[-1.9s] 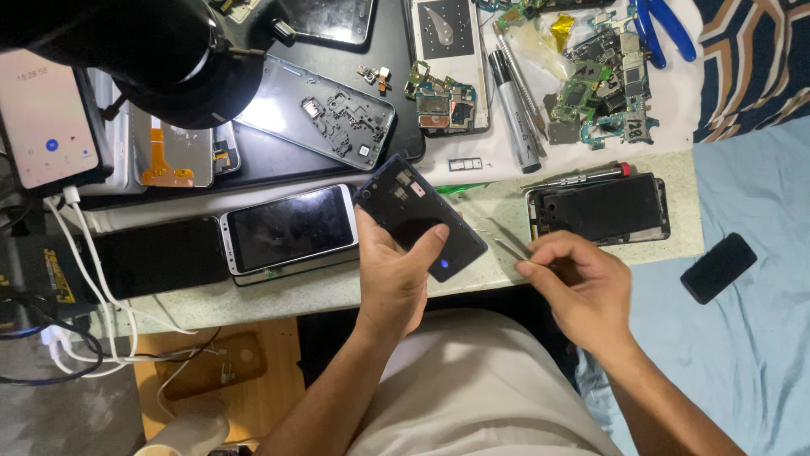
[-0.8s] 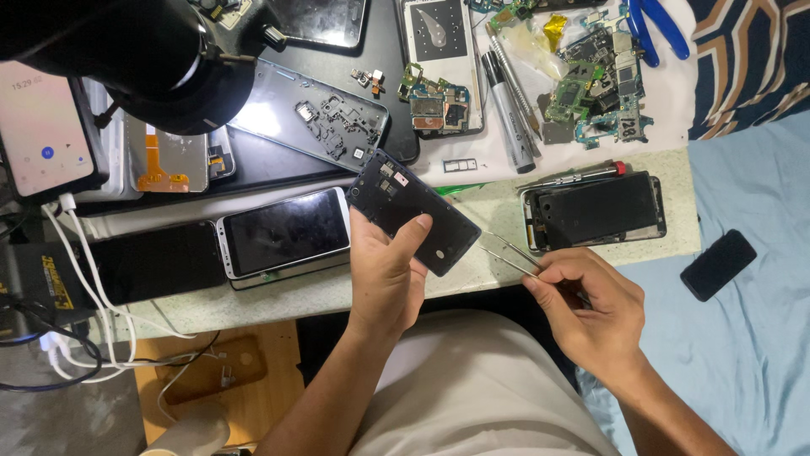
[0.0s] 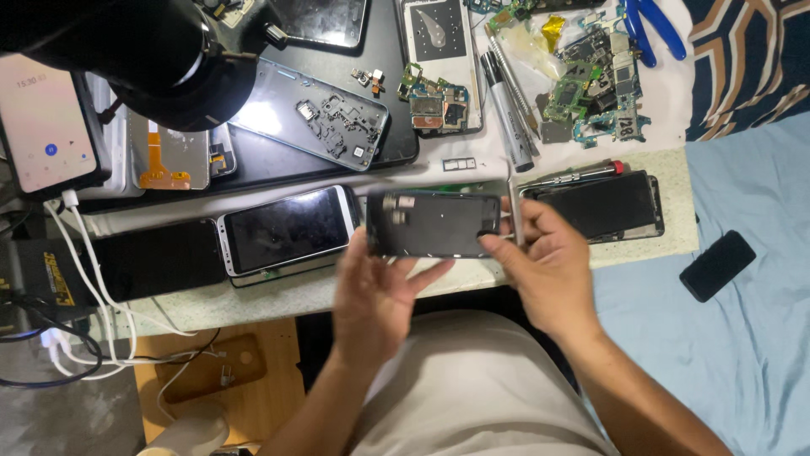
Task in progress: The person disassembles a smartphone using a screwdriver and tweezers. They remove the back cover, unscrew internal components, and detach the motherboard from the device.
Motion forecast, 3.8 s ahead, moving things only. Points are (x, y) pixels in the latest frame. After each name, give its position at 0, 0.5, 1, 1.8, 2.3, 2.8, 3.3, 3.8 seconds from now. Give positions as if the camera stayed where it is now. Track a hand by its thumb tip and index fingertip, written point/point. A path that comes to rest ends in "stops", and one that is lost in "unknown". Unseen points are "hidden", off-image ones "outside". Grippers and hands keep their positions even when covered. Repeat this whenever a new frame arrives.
dark smartphone with back cover removed: (433, 225) (430, 288) (408, 280) (408, 283) (409, 284) (408, 289) (418, 301) (418, 298)
curved metal tweezers: (515, 213) (477, 220) (474, 230) (472, 245) (468, 244) (473, 246) (492, 244) (484, 243)
left hand: (364, 242)/(396, 222) (402, 238)/(462, 244) (371, 241)/(429, 233) (373, 244)/(431, 237) (376, 245)/(430, 239) (378, 249)/(430, 245) (397, 264)/(441, 270) (397, 262)/(441, 270)
right hand: (490, 243)/(500, 203) (476, 241)/(464, 215) (491, 247)/(474, 218) (488, 259)/(493, 249) (481, 256)/(485, 247) (487, 257)/(489, 248) (506, 255)/(509, 250) (497, 253)/(497, 248)

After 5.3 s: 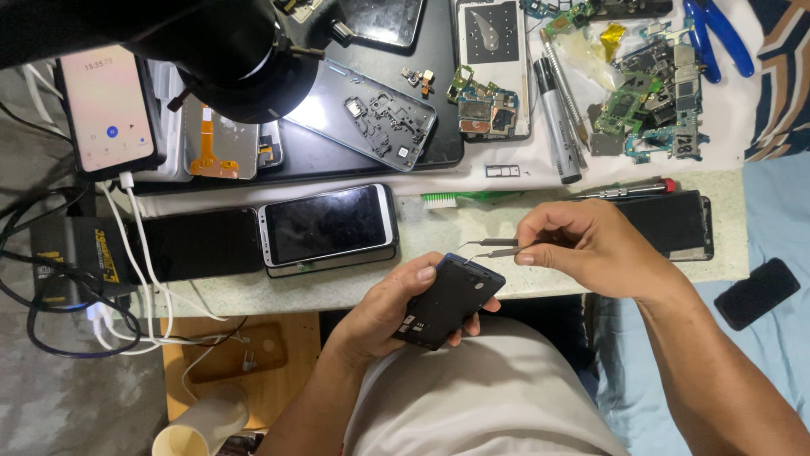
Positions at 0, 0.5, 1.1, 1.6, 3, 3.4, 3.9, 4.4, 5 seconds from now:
dark smartphone with back cover removed: (447, 301) (448, 300) (442, 293) (444, 293) (446, 292) (446, 299) (458, 302) (477, 268) (493, 226)
curved metal tweezers: (513, 248) (514, 247) (529, 262) (530, 261) (522, 237) (523, 239) (520, 238) (541, 247) (563, 211)
left hand: (431, 263)/(467, 276) (430, 263)/(470, 276) (422, 255)/(471, 260) (421, 254)/(472, 260) (421, 249)/(472, 257) (422, 253)/(479, 266) (467, 291)/(452, 224) (499, 291)/(464, 224) (529, 251)/(480, 181)
right hand: (525, 258)/(525, 253) (525, 257)/(526, 248) (545, 269)/(552, 268) (543, 268)/(551, 267) (546, 241)/(545, 236) (534, 248)/(538, 240) (533, 248)/(534, 241) (562, 258)/(567, 249) (578, 227)/(581, 218)

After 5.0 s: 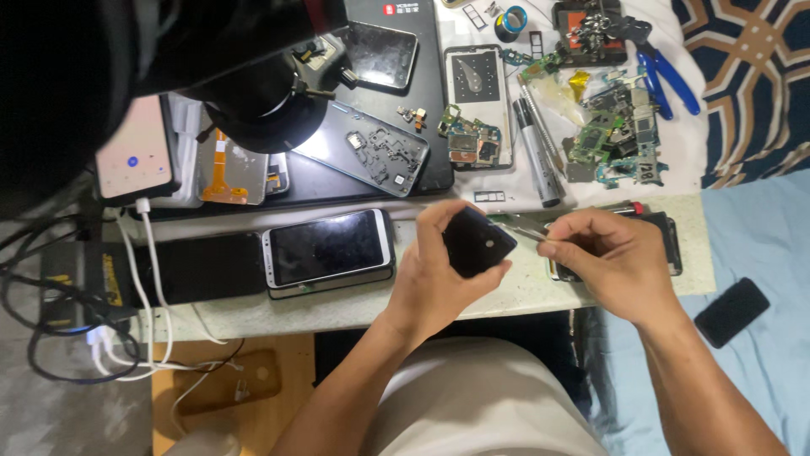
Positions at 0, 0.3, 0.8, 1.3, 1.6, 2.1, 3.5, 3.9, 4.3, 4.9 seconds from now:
dark smartphone with back cover removed: (472, 246) (472, 237) (466, 242) (467, 243) (465, 243) (465, 245) (435, 270) stops
curved metal tweezers: (534, 233) (527, 226) (513, 245) (508, 248) (512, 250) (522, 244) (492, 249) stops
silver screwdriver with red cap: (607, 212) (607, 212) (607, 212) (607, 212) (607, 212) (607, 212) (598, 208) (601, 211) (527, 258) (467, 259)
flat black phone panel: (645, 231) (645, 231) (645, 231) (645, 231) (645, 231) (645, 231) (605, 244) (589, 237) stops
left hand: (506, 268)/(458, 205) (502, 258)/(454, 199) (493, 259)/(448, 208) (490, 259)/(448, 210) (489, 261)/(447, 214) (485, 259)/(447, 210) (448, 288)/(465, 264) (458, 287)/(454, 262) stops
right hand: (549, 247)/(551, 239) (542, 239)/(545, 234) (537, 270)/(537, 254) (531, 279)/(522, 258) (534, 276)/(524, 259) (542, 268)/(537, 254) (633, 203)/(641, 197) (654, 206)/(658, 202) (565, 254)/(568, 253) (506, 268)/(506, 254)

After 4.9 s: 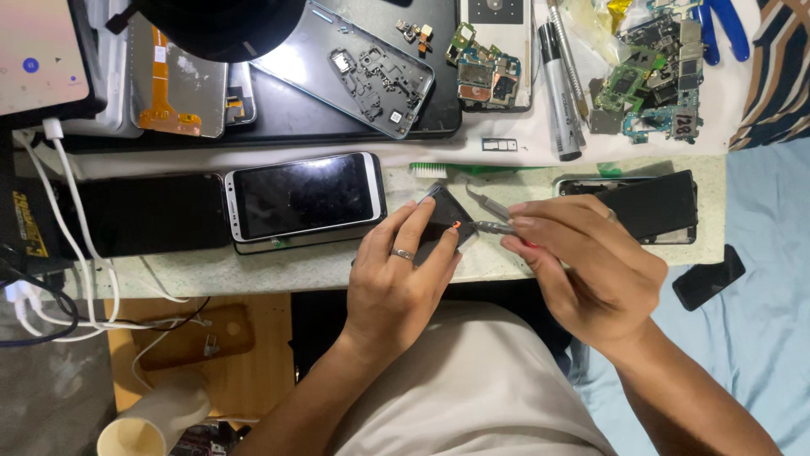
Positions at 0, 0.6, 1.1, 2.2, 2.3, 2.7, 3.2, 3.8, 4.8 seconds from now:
dark smartphone with back cover removed: (424, 232) (426, 230) (422, 232) (426, 231) (427, 231) (429, 231) (429, 232) (429, 228) (438, 223)
silver screwdriver with red cap: (501, 229) (492, 227) (463, 231) (463, 227) (463, 227) (468, 227) (473, 227) (510, 228) (505, 234)
left hand: (453, 255)/(451, 230) (455, 256)/(452, 230) (453, 255)/(452, 215) (454, 256)/(434, 212) (455, 255)/(435, 211) (454, 257)/(434, 213) (456, 258)/(435, 213) (454, 245)/(442, 211) (452, 238)/(446, 216)
right hand: (521, 235)/(529, 219) (503, 236)/(516, 220) (462, 235)/(487, 223) (494, 244)/(460, 216) (494, 244)/(466, 219) (489, 247)/(478, 223) (504, 245)/(470, 218) (529, 240)/(529, 227) (518, 244)/(521, 235)

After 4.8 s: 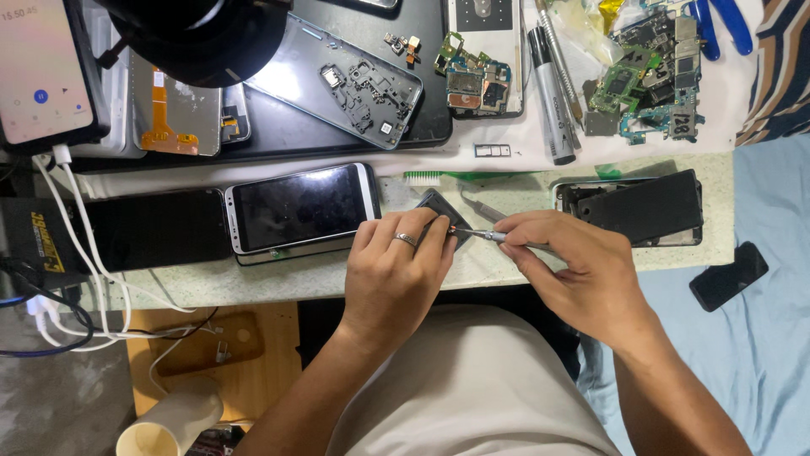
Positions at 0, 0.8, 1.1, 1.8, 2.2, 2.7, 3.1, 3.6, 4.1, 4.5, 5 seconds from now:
dark smartphone with back cover removed: (430, 225) (431, 224) (418, 251) (418, 251) (418, 251) (426, 238) (436, 257) (424, 266) (419, 265) stops
curved metal tweezers: (487, 212) (487, 212) (487, 212) (487, 212) (487, 212) (487, 212) (485, 215) (483, 218) (471, 226) (477, 221) (485, 250)
silver screwdriver with red cap: (496, 236) (514, 236) (519, 237) (527, 231) (525, 215) (496, 190) (489, 204) stops
left hand: (448, 240)/(441, 218) (444, 241)/(447, 223) (432, 234)/(444, 211) (413, 164)/(399, 183) (387, 174)/(369, 174) (447, 268)/(405, 209) (451, 271)/(423, 224) (436, 278)/(405, 224) (434, 280)/(396, 221) stops
right hand: (513, 245)/(515, 236) (527, 246)/(532, 237) (529, 247)/(536, 237) (537, 238)/(545, 228) (539, 225)/(540, 219) (512, 203)/(509, 195) (470, 256)/(479, 214) (499, 233)/(501, 222) (479, 237)/(484, 224) (495, 241)/(488, 216) (488, 260)/(486, 236)

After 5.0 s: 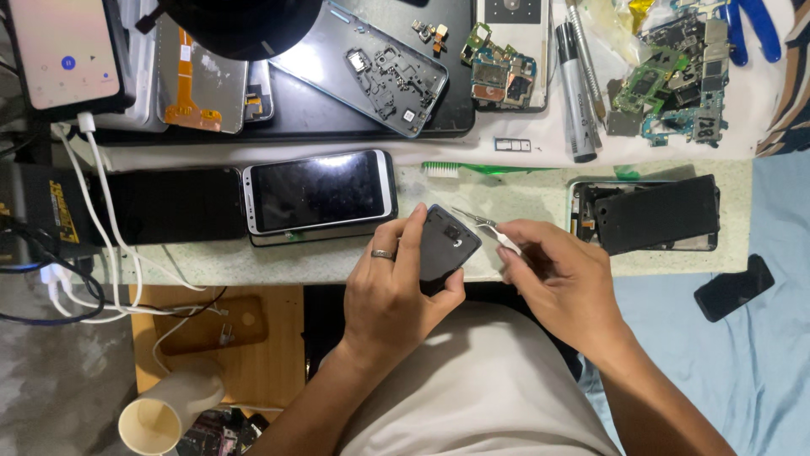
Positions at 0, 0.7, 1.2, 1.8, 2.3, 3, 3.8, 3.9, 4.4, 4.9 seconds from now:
dark smartphone with back cover removed: (439, 248) (439, 257) (441, 259) (441, 252) (458, 239) (468, 246) (477, 249) (477, 250) (479, 251) (475, 237)
curved metal tweezers: (506, 241) (526, 220) (693, 223) (537, 241) (520, 247) (532, 247) (532, 229) (530, 225) (534, 219) (526, 211)
silver screwdriver with red cap: (483, 222) (547, 197) (601, 176) (629, 170) stops
left hand: (452, 269)/(417, 204) (448, 272)/(424, 211) (450, 274)/(426, 212) (449, 271)/(430, 209) (462, 261)/(453, 194) (469, 264)/(467, 205) (474, 265)/(477, 212) (474, 266)/(478, 209) (478, 272)/(477, 204) (472, 266)/(469, 200)
right hand: (506, 253)/(506, 229) (544, 233)/(528, 205) (622, 197)/(602, 175) (533, 244)/(539, 222) (515, 247)/(534, 226) (525, 247)/(542, 234) (528, 235)/(547, 226) (532, 232)/(551, 224) (529, 219)/(549, 215) (541, 243)/(530, 212)

